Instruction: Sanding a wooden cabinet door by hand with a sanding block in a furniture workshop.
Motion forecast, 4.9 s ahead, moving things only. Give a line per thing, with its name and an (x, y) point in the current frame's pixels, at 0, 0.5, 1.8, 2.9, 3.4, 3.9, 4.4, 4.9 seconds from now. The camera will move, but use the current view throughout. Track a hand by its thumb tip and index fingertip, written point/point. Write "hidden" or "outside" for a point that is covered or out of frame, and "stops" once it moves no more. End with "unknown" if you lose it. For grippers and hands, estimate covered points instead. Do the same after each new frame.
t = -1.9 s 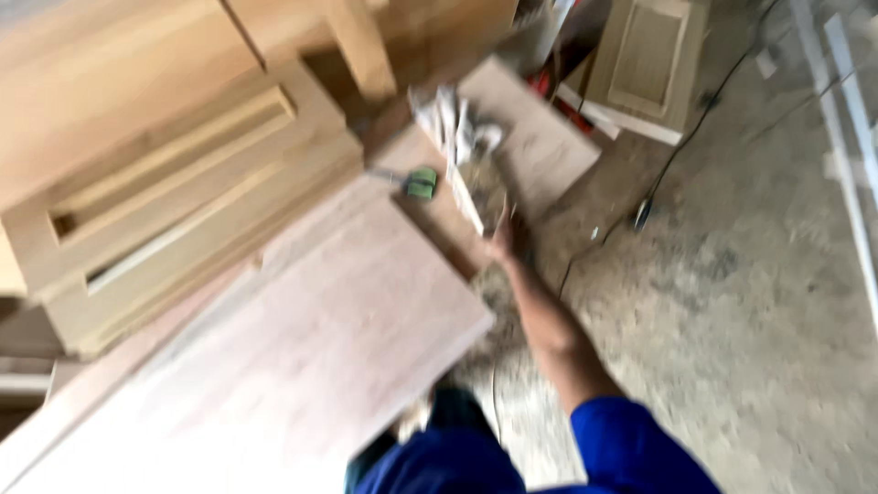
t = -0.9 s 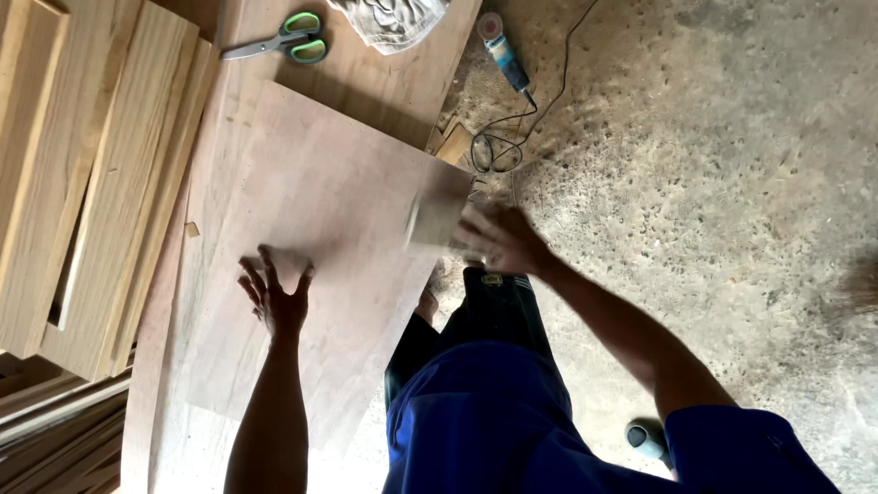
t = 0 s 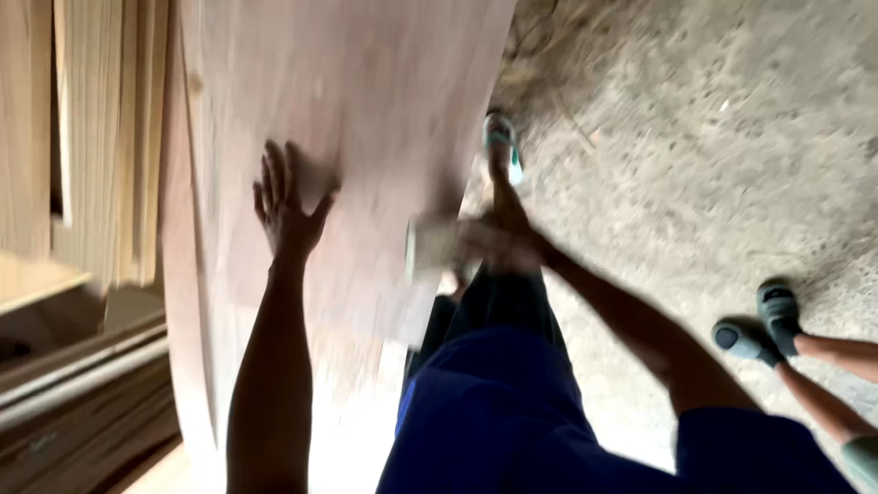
wooden sanding block: (446, 247) (420, 329) (452, 236) (437, 255) (453, 228) (454, 181) (449, 201) (443, 185)
cabinet door with pale plywood back: (350, 151) (340, 159) (345, 175) (333, 193) (315, 191) (308, 174) (306, 151) (304, 134)
left hand: (337, 192)/(286, 143) (330, 245)/(285, 218) (269, 278)/(206, 270) (277, 278)/(218, 269) (277, 274)/(219, 264) (277, 279)/(217, 266) (281, 276)/(226, 262) (282, 264)/(225, 253)
right hand: (484, 245)/(468, 208) (464, 329)/(435, 323) (469, 272)/(465, 233) (462, 289)/(453, 261) (475, 245)/(503, 208) (474, 225)/(477, 198) (475, 221)/(473, 189) (508, 175)/(515, 146)

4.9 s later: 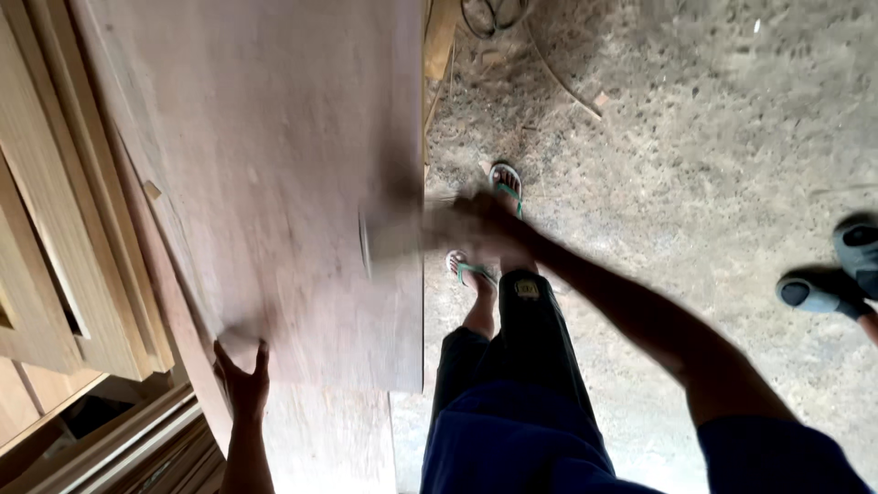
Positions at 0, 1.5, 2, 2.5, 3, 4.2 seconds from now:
wooden sanding block: (405, 233) outside (394, 109) outside (361, 15) (396, 67)
cabinet door with pale plywood back: (281, 185) (287, 166) (291, 185) stops
left hand: (265, 341)/(215, 337) (254, 228)/(198, 228) (260, 232)/(195, 230) (261, 236)/(197, 233) (259, 233)/(195, 229) (251, 232)/(193, 233)
right hand: (471, 208)/(475, 174) (450, 66)/outside (470, 106)/(395, 74) (454, 65)/outside (455, 75)/(379, 27) (441, 121)/(423, 58)

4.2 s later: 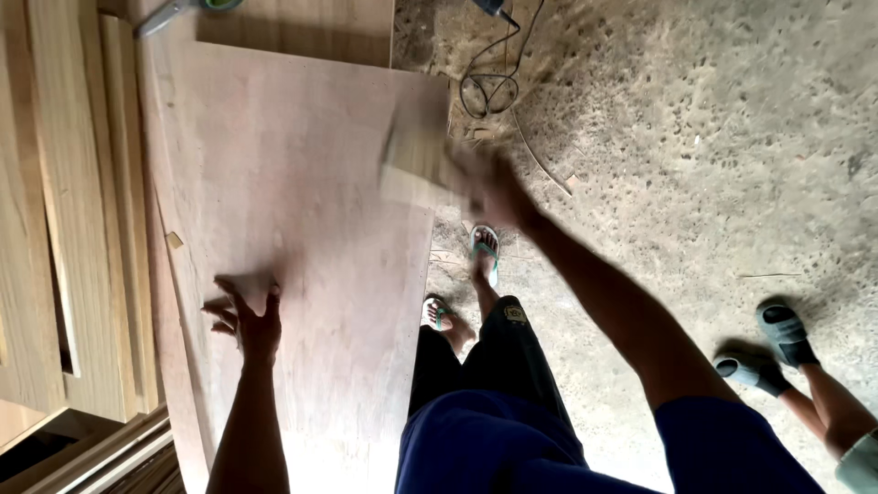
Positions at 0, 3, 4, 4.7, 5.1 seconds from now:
wooden sanding block: (425, 167) (408, 373) (402, 324) (431, 122) (453, 90)
cabinet door with pale plywood back: (310, 250) (308, 332) (316, 268) (313, 270) (310, 274)
left hand: (273, 286)/(215, 281) (278, 419)/(229, 404) (288, 423)/(230, 404) (322, 323)/(249, 313) (316, 324)/(243, 313)
right hand: (455, 210)/(451, 167) (429, 392)/(429, 377) (461, 337)/(416, 313) (480, 190)/(437, 149) (498, 148)/(476, 94)

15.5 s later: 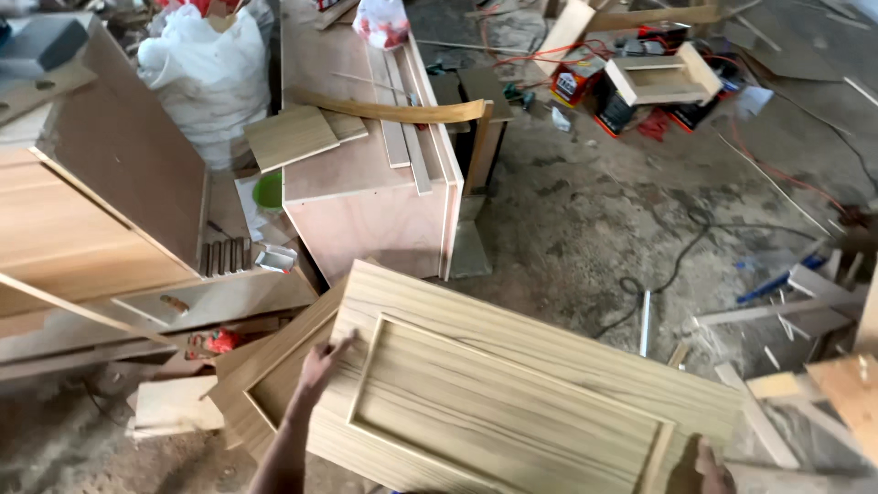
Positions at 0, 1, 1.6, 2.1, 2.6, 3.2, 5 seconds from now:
cabinet door with pale plywood back: (508, 405) (487, 235) (432, 203) (406, 185) stops
wood-grain cabinet door with raised trim: (274, 384) (274, 384) (274, 384) (274, 384) (274, 384) (328, 361) outside
left hand: (347, 336)/(354, 349) (384, 193)/(361, 213) (337, 154)/(312, 172) (359, 186)/(340, 181) (538, 436)/(550, 442) (277, 449)/(269, 468) outside
right hand: (701, 423)/(698, 436) (594, 189)/(598, 213) (529, 152)/(543, 178) (512, 147)/(520, 165) (563, 276)/(570, 278) (410, 308)/(430, 301) unknown

